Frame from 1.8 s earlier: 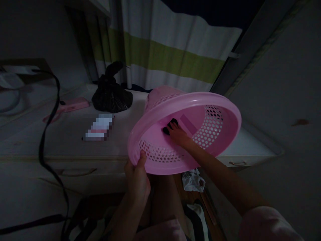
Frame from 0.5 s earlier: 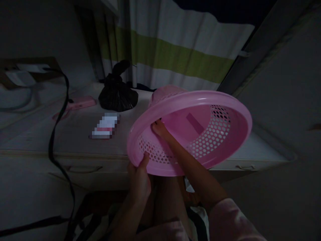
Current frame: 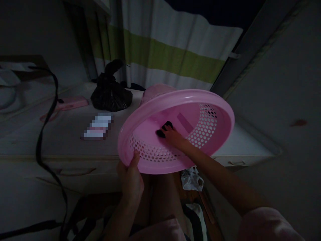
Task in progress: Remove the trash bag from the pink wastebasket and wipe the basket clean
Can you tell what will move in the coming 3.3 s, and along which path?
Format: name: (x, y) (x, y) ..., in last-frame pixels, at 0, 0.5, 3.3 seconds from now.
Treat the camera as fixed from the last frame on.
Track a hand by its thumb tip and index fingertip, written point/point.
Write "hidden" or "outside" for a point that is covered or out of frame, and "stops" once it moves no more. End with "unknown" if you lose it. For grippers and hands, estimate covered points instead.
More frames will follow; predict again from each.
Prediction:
pink plastic wastebasket: (174, 125) (180, 125) (187, 125)
small black cloth: (165, 130) (164, 122) (167, 126)
left hand: (139, 149)/(131, 146) (142, 147)/(136, 144) (149, 143)/(143, 131)
right hand: (164, 136)/(160, 128) (164, 129)/(162, 121) (164, 130)/(159, 123)

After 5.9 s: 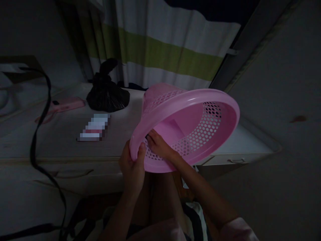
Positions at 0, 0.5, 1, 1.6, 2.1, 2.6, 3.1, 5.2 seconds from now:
pink plastic wastebasket: (180, 123) (177, 123) (175, 122) (174, 122) (176, 124) (176, 121) (178, 120) (187, 120)
small black cloth: (148, 137) (148, 133) (147, 128) (154, 125) (159, 122) (155, 131) hidden hidden
right hand: (148, 136)/(142, 123) (148, 124)/(144, 116) (146, 136)/(143, 123) (140, 116)/(135, 109) (156, 127)/(153, 119) (156, 140)/(150, 128) (158, 125)/(154, 120) (163, 126)/(160, 121)

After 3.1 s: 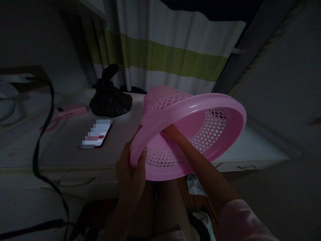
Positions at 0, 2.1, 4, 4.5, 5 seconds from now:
pink plastic wastebasket: (183, 127) (192, 129) (179, 129) stops
left hand: (145, 146)/(142, 138) (152, 144)/(153, 125) (136, 156)/(133, 148) unknown
right hand: (161, 130)/(157, 124) (166, 131)/(163, 125) (146, 124)/(139, 118) (153, 144)/(149, 135) (154, 129)/(150, 125)

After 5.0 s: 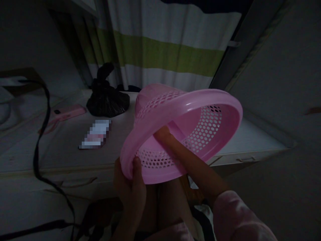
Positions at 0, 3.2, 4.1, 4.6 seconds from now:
pink plastic wastebasket: (177, 126) (179, 122) (181, 124) (184, 127)
small black cloth: hidden hidden (158, 135) (169, 125)
left hand: (138, 159)/(130, 151) (144, 146)/(136, 137) (147, 145)/(140, 125) (148, 135)/(159, 102)
right hand: (152, 126)/(149, 123) (152, 130)/(146, 123) (156, 134)/(149, 129) (167, 124)/(165, 115)

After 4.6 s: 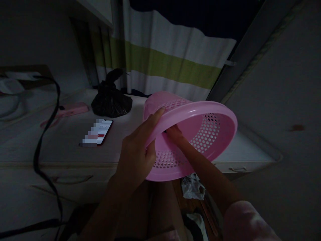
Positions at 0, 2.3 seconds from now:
left hand: (152, 136)/(165, 108) (145, 138)/(154, 110)
right hand: (166, 129)/(165, 121) (156, 131)/(153, 126)

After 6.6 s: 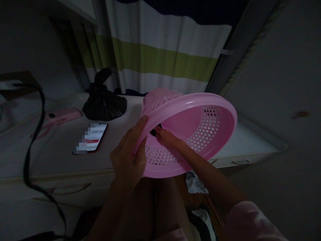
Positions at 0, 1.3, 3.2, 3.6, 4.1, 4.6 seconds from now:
pink plastic wastebasket: (182, 128) (176, 125) (174, 123) (178, 124) (179, 124) (177, 126)
small black cloth: (156, 131) (162, 139) (156, 127) (164, 124) hidden hidden
left hand: (146, 138)/(149, 118) (143, 139)/(140, 118) (137, 144)/(127, 125) (140, 143)/(133, 122) (146, 145)/(152, 126) (141, 145)/(147, 127)
right hand: (157, 135)/(152, 127) (165, 148)/(160, 138) (153, 128)/(151, 125) (159, 126)/(160, 124) unknown

